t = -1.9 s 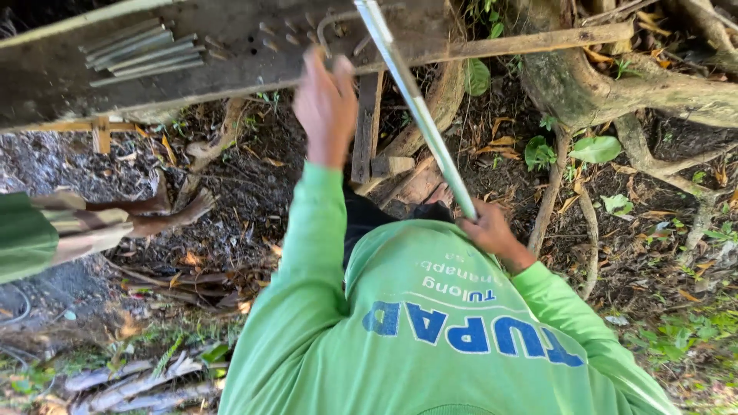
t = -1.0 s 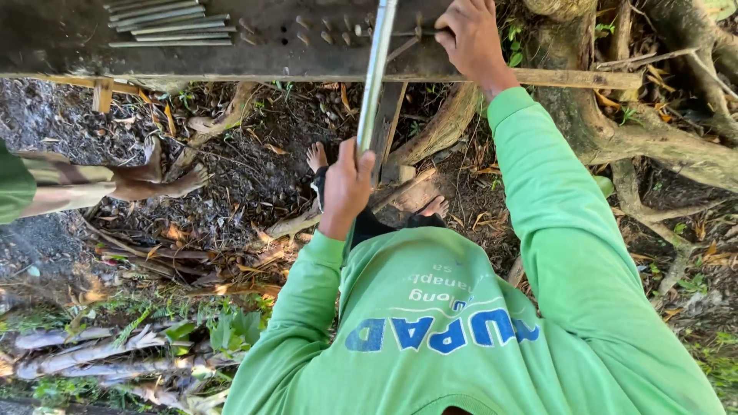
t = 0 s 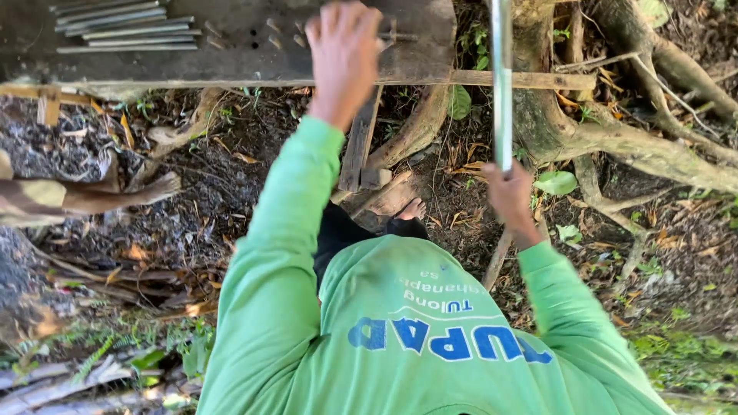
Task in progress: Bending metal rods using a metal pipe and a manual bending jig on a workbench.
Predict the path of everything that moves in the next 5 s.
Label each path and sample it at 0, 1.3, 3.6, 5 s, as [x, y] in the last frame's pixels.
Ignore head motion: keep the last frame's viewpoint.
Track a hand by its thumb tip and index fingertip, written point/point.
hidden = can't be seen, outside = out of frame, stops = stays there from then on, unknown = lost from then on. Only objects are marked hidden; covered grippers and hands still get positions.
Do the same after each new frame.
shiny metal pipe: [503, 92] [534, 64] [541, 172] [404, 171]
hooked steel rod: [392, 37] [383, 32] hidden [366, 16]
left hand: [372, 40]/[379, 30] [376, 27]/[373, 25] [525, 165]/[539, 158] [336, 276]/[342, 269]
right hand: [483, 166]/[485, 164] [563, 90]/[599, 87] [557, 195]/[561, 192] [335, 297]/[333, 306]

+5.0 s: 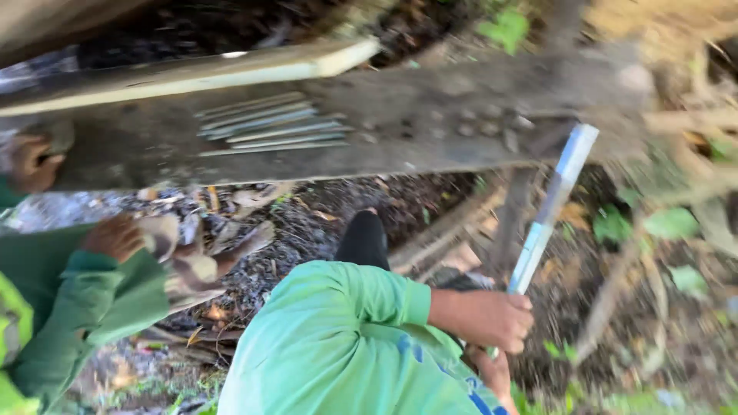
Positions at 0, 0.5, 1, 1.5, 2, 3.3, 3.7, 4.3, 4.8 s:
shiny metal pipe: [536, 236] [565, 273] [617, 220] [544, 252] [552, 234] [450, 225] [463, 234] [441, 218] [429, 202]
hooked steel rod: [548, 114] [551, 141] [551, 141] [551, 141] [551, 141] [516, 141] [514, 134] [496, 136] [496, 124]
left hand: [493, 352]/[499, 344] [536, 229]/[532, 217] [559, 176]/[540, 160] [561, 244]/[551, 235] [597, 245]/[579, 229] [442, 268]/[427, 256] [465, 286]/[450, 277] [439, 261]/[422, 246] [425, 253]/[411, 251]
right hand: [468, 367]/[468, 377] [575, 407]/[579, 412] [593, 341]/[601, 349] [570, 356]/[565, 348] [542, 310]/[543, 310] [525, 149]/[532, 124] [522, 147]/[529, 122] [510, 149]/[514, 125] [509, 141]/[511, 119]

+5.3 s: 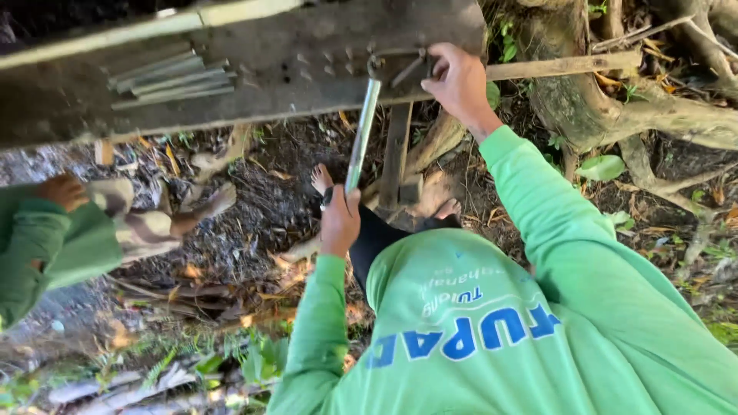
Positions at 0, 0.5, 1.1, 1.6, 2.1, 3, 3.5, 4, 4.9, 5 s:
shiny metal pipe: [360, 144] [356, 140] [362, 149] [369, 140] hidden hidden [388, 137] [406, 161] [424, 124] [435, 107]
hooked steel rod: [398, 52] [396, 43] [393, 35] hidden hidden hidden [484, 53] [473, 53] [456, 53] [464, 58]
left hand: [352, 188]/[338, 184] [355, 175]/[334, 167] [368, 192]/[357, 195] [373, 194]/[361, 189] unknown
right hand: [426, 82]/[430, 54] [423, 79]/[428, 50] [424, 60]/[429, 37] outside outside [737, 231]/[707, 193] [568, 93]/[565, 65] [447, 77]/[440, 63] [481, 40]/[470, 38] [485, 50]/[485, 19]

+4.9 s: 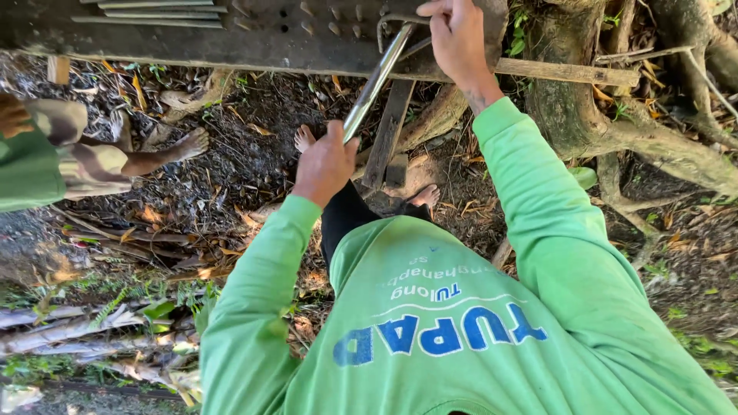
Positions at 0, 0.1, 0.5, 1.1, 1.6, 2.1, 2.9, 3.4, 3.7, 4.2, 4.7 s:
shiny metal pipe: [369, 92] [384, 76] [394, 93] [319, 168] [298, 166] [320, 169] [339, 181] [339, 168] [415, 137] [417, 153] [399, 150]
hooked steel rod: [406, 17] [410, 23] [450, 60] [214, 39] [69, 25] hidden hidden hidden hidden hidden hidden
straight steel rod: hidden hidden hidden hidden hidden hidden [442, 21] [416, 24] [411, 24] [397, 17] [394, 15]
left hand: [355, 144]/[339, 139] [373, 130]/[354, 124] [371, 133]/[355, 124] [321, 198]/[314, 202] [304, 196]/[294, 198] [322, 212]/[314, 214] [336, 220]/[328, 222] [336, 218]/[330, 215] [383, 192]/[371, 189] [394, 206]/[382, 191] [383, 206]/[374, 195]
right hand: [439, 10]/[429, 6] [439, 22]/outside [445, 71]/[457, 42] [138, 2]/[149, 13] [152, 57]/[150, 45] unknown

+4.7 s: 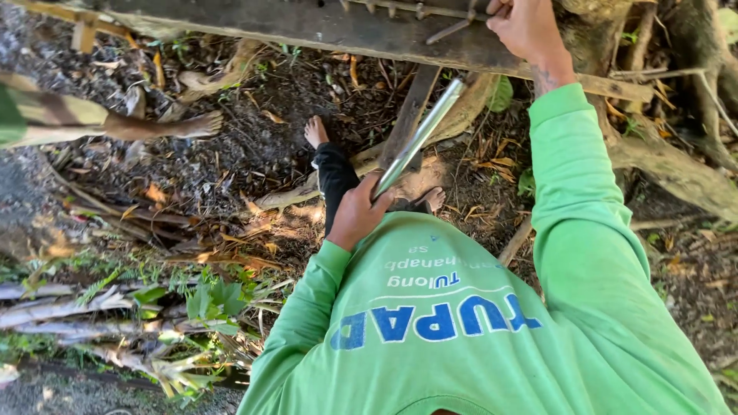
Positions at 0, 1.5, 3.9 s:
shiny metal pipe: [415, 141] [307, 148] [250, 162]
straight steel rod: [424, 9] [503, 13] hidden
left hand: [393, 194]/[384, 184] [315, 194]/[308, 190] [260, 194]/[257, 195]
right hand: [488, 17]/[494, 11] [621, 14]/[618, 13] outside

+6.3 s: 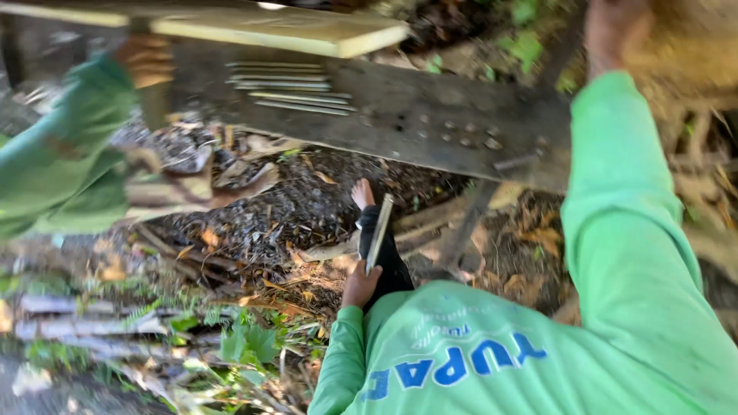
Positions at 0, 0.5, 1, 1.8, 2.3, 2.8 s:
shiny metal pipe: [377, 236] [381, 238] [376, 241] [384, 242] [393, 236] [406, 247]
straight steel rod: hidden hidden hidden [359, 95] [631, 191] [557, 140]
left hand: [377, 264]/[364, 261] [380, 270]/[367, 262] [379, 272]/[365, 266] [387, 273]/[372, 262] [390, 264]/[374, 254] [400, 278]/[384, 263]

